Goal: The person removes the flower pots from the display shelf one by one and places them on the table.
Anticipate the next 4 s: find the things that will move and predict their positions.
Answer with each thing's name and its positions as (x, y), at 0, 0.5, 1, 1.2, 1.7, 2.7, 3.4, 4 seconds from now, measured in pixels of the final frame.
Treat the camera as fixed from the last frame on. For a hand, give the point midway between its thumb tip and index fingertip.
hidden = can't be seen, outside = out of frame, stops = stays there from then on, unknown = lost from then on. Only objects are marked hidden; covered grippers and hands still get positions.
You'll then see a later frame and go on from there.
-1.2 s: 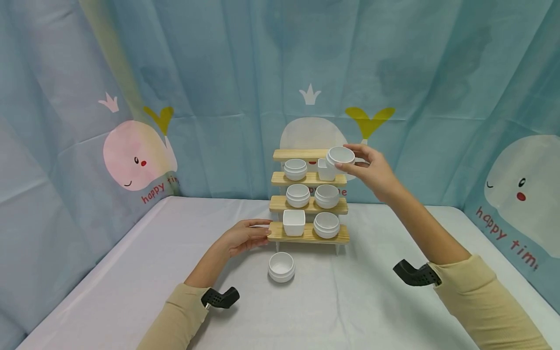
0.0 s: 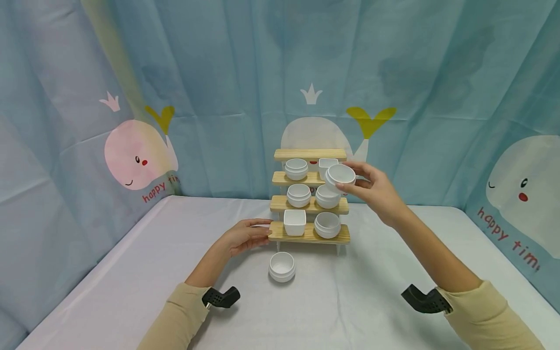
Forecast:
round white ceramic flower pot: (340, 179) (341, 185) (339, 192) (339, 195) (338, 200) (335, 218) (329, 230) (325, 241)
right hand: (336, 174) (337, 182) (335, 189) (335, 192) (334, 197) (330, 215) (325, 229) (319, 240)

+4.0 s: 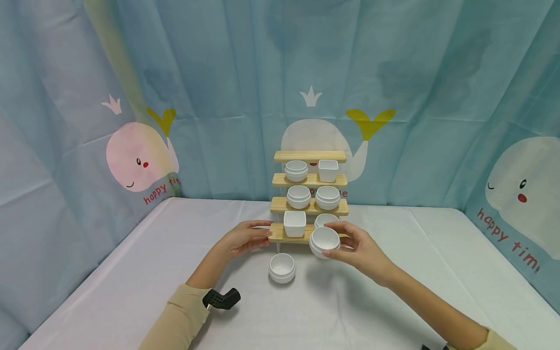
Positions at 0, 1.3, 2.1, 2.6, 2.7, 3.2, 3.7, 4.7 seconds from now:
round white ceramic flower pot: (325, 242) (320, 258) (317, 267) (316, 270) stops
right hand: (319, 241) (313, 257) (310, 266) (309, 270) (308, 271) (308, 272) (309, 270) (318, 255)

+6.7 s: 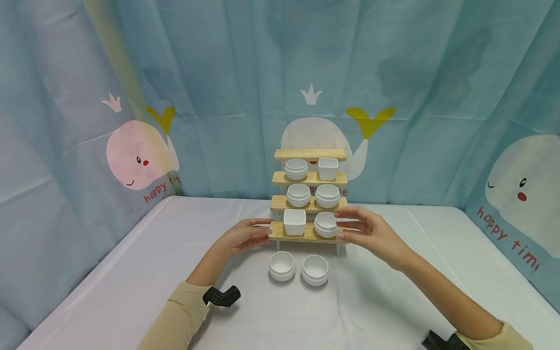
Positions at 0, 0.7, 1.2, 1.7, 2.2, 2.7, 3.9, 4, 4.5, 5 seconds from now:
right hand: (333, 225) (331, 213) (326, 201) (319, 192) (311, 184) (305, 179) (296, 169) (295, 169) (291, 167) (288, 166)

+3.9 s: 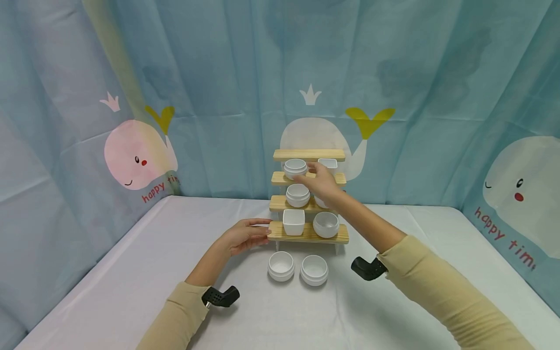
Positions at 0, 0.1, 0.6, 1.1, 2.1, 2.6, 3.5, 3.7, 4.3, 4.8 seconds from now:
right hand: (295, 170) (295, 169) (291, 168) (287, 166) (288, 164) (288, 163) (287, 160) (286, 159) (281, 159) (280, 159)

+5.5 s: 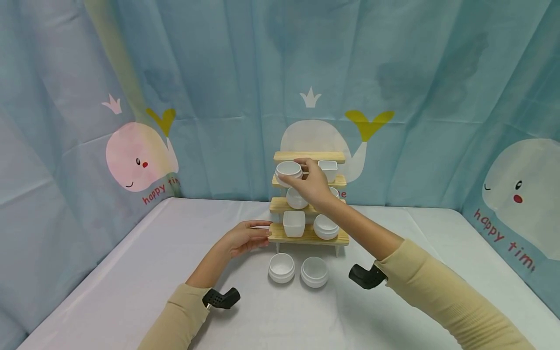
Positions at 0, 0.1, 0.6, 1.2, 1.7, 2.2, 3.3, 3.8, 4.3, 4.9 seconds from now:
round white ceramic flower pot: (289, 173) (290, 173) (297, 177) (309, 179) (321, 183) (328, 189) (339, 211) (342, 225) (344, 239) (347, 252)
right hand: (282, 168) (283, 168) (291, 171) (303, 175) (315, 179) (323, 185) (334, 209) (337, 222) (339, 238) (340, 251)

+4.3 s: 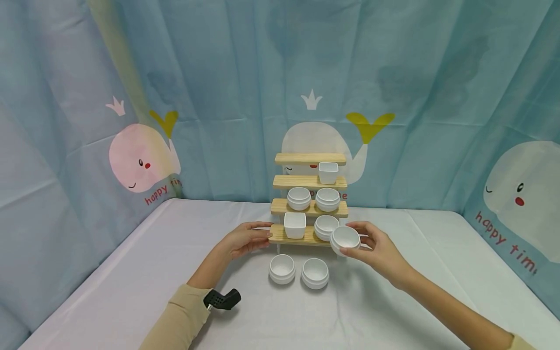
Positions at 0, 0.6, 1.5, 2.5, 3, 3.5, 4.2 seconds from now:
round white ceramic flower pot: (345, 240) (347, 254) (347, 269) (349, 276) stops
right hand: (339, 239) (341, 253) (341, 270) (344, 277) (344, 275) (346, 263) (348, 243)

